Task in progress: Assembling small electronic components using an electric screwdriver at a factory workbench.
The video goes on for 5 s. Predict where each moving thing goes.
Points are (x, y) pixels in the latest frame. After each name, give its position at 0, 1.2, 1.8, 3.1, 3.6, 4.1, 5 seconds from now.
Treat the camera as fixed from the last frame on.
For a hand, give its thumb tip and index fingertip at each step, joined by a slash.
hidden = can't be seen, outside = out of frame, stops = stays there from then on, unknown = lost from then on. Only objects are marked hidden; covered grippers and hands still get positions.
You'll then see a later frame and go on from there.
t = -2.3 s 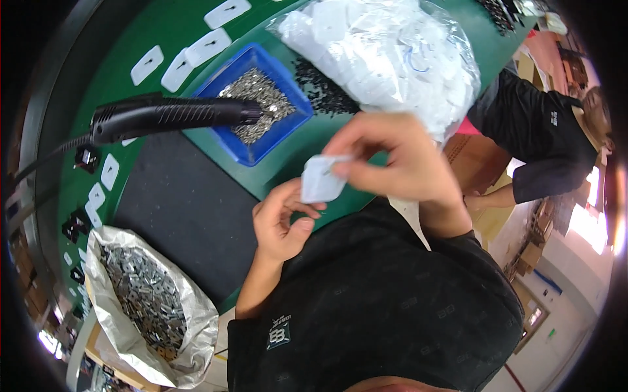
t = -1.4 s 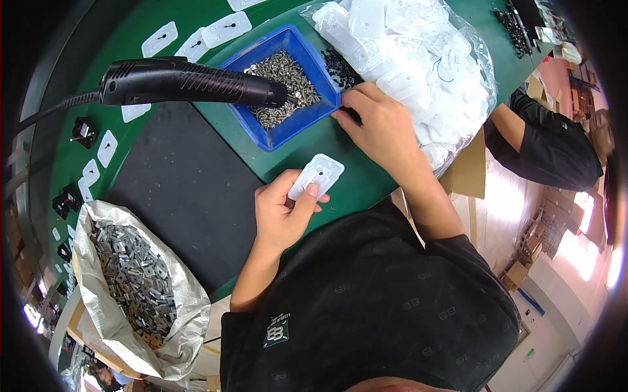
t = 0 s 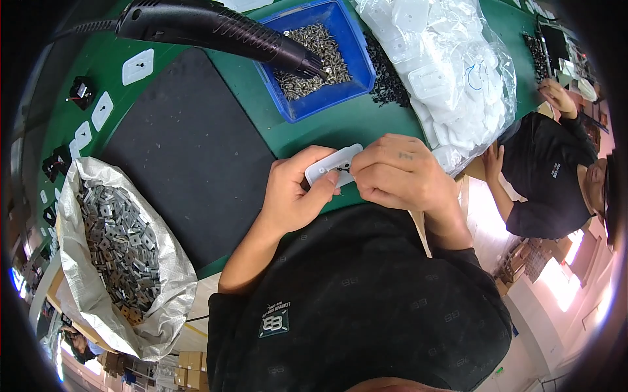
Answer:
white plastic cover plate: (334, 167) (331, 167) (319, 159) (319, 160) (328, 165) (331, 162) outside
small black plastic pin: (344, 168) (343, 169) (332, 156) (329, 159) (338, 162) hidden hidden
left hand: (334, 173)/(342, 160) (336, 174)/(340, 168) (328, 164)/(322, 159) (323, 167)/(322, 164) (329, 170)/(322, 171) (329, 167)/(320, 169) (322, 167)/(325, 162)
right hand: (362, 181)/(369, 179) (354, 186)/(364, 184) (348, 160)/(350, 156) (343, 163)/(346, 157) (340, 169)/(337, 148) (343, 169)/(344, 155) (485, 57)/(487, 54)

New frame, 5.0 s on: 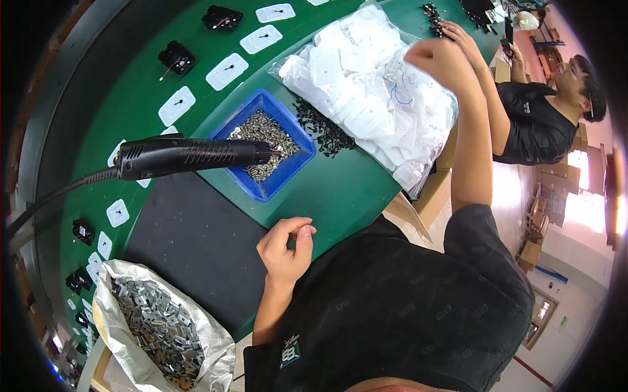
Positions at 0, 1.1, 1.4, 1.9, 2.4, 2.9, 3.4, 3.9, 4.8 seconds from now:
white plastic cover plate: hidden hidden hidden (306, 217) (296, 211) (288, 214) (269, 226) (285, 211) (279, 213)
small black plastic pin: hidden hidden hidden hidden (324, 155) (306, 206) (305, 211) (292, 213) (286, 209)
left hand: (304, 224)/(304, 220) (315, 225)/(318, 222) (317, 228)/(319, 219) (298, 219)/(295, 199) (297, 222)/(285, 196) (292, 217)/(283, 204) (252, 220)/(246, 214) (285, 219)/(272, 201) (285, 213)/(274, 203)
right hand: (411, 61)/(413, 57) (390, 66)/(391, 47) (429, 70)/(424, 55) (335, 160)/(328, 154) (337, 159)/(335, 154) (317, 210)/(312, 211) (311, 220)/(309, 213) (307, 216)/(299, 215) (299, 208)/(294, 201)

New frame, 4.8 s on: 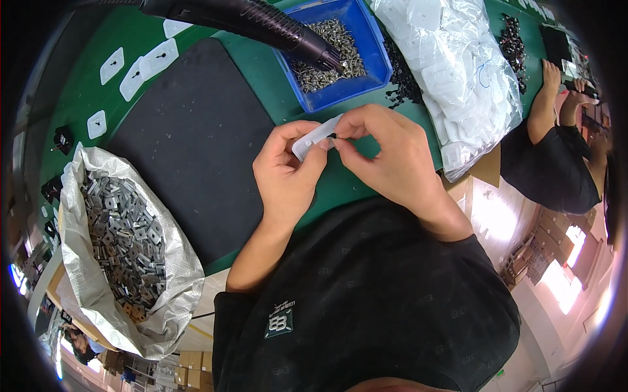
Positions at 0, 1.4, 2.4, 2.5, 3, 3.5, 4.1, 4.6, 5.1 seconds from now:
white plastic cover plate: (318, 137) (330, 145) outside stops
black electric screwdriver: (243, 20) (243, 20) (243, 20) (243, 20) outside (468, 21) (448, 5) outside (502, 14)
black wired component housing: outside outside outside (140, 30) (203, 145) (203, 145) (203, 145) (208, 139) (202, 140)
small metal bracket: hidden hidden hidden hidden hidden hidden (204, 151) (209, 134) (199, 135)
left hand: (324, 141)/(316, 124) (330, 150)/(321, 136) (188, 4)/outside (165, 38)/(114, 21) (171, 191)/(137, 184) (146, 232)/(138, 232) (201, 159)/(190, 156) (205, 140)/(184, 113) (341, 83)/(332, 71)
right hand: (346, 140)/(347, 128) (349, 148)/(346, 135) outside outside (312, 7)/outside (487, 24)/outside (459, 10)/outside (451, 10)/outside unknown

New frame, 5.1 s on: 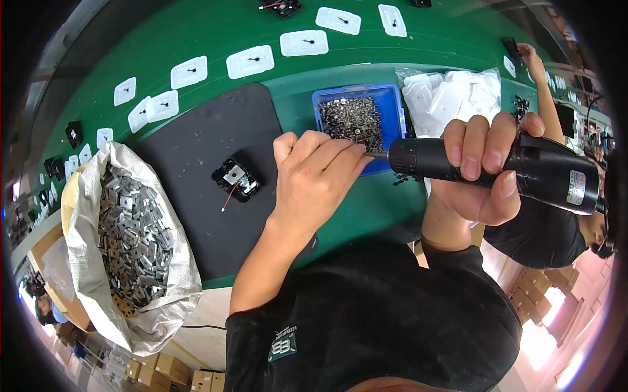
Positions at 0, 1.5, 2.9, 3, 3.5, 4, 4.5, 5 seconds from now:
black electric screwdriver: (496, 167) (252, 204) (476, 128) (483, 128) (478, 134) (465, 133) (466, 154) (462, 160)
black wired component housing: (235, 180) (244, 181) (184, 51) (186, 43) (153, 75) stops
small metal bracket: (234, 175) (245, 173) (190, 42) (189, 38) hidden hidden hidden hidden
black wired component housing: (283, 6) (283, 6) (283, 6) (283, 6) (240, 17) (237, 175) stops
left hand: (362, 161)/(357, 151) (268, 193)/(230, 156) (213, 58)/(176, 30) (207, 52)/(176, 23) (251, 29)/outside (256, 201)/(214, 155) (163, 197)/(150, 189) (232, 186)/(220, 184)
right hand: (507, 196)/(535, 121) (261, 210)/(274, 123) (474, 117)/(501, 65) (468, 115)/(503, 67) (468, 129)/(505, 78) (495, 133)/(508, 83) (491, 163)/(509, 97) (486, 168)/(507, 98)

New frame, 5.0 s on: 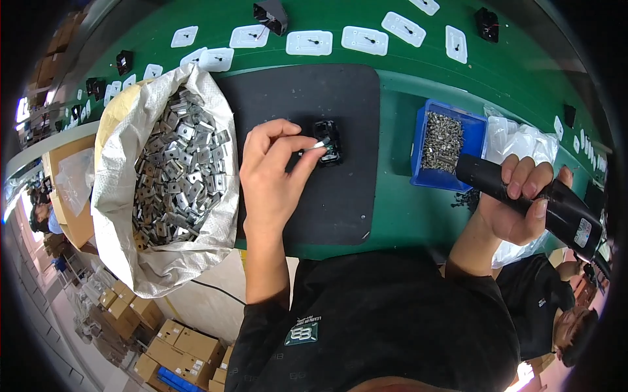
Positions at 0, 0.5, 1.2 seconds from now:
small metal bracket: (321, 144) (325, 138) (332, 129)
left hand: (316, 152)/(307, 145) (326, 143)/(317, 122) (330, 132)/(321, 117)
right hand: (541, 212)/(569, 166) (533, 225)/(566, 168) (531, 224)/(565, 164)

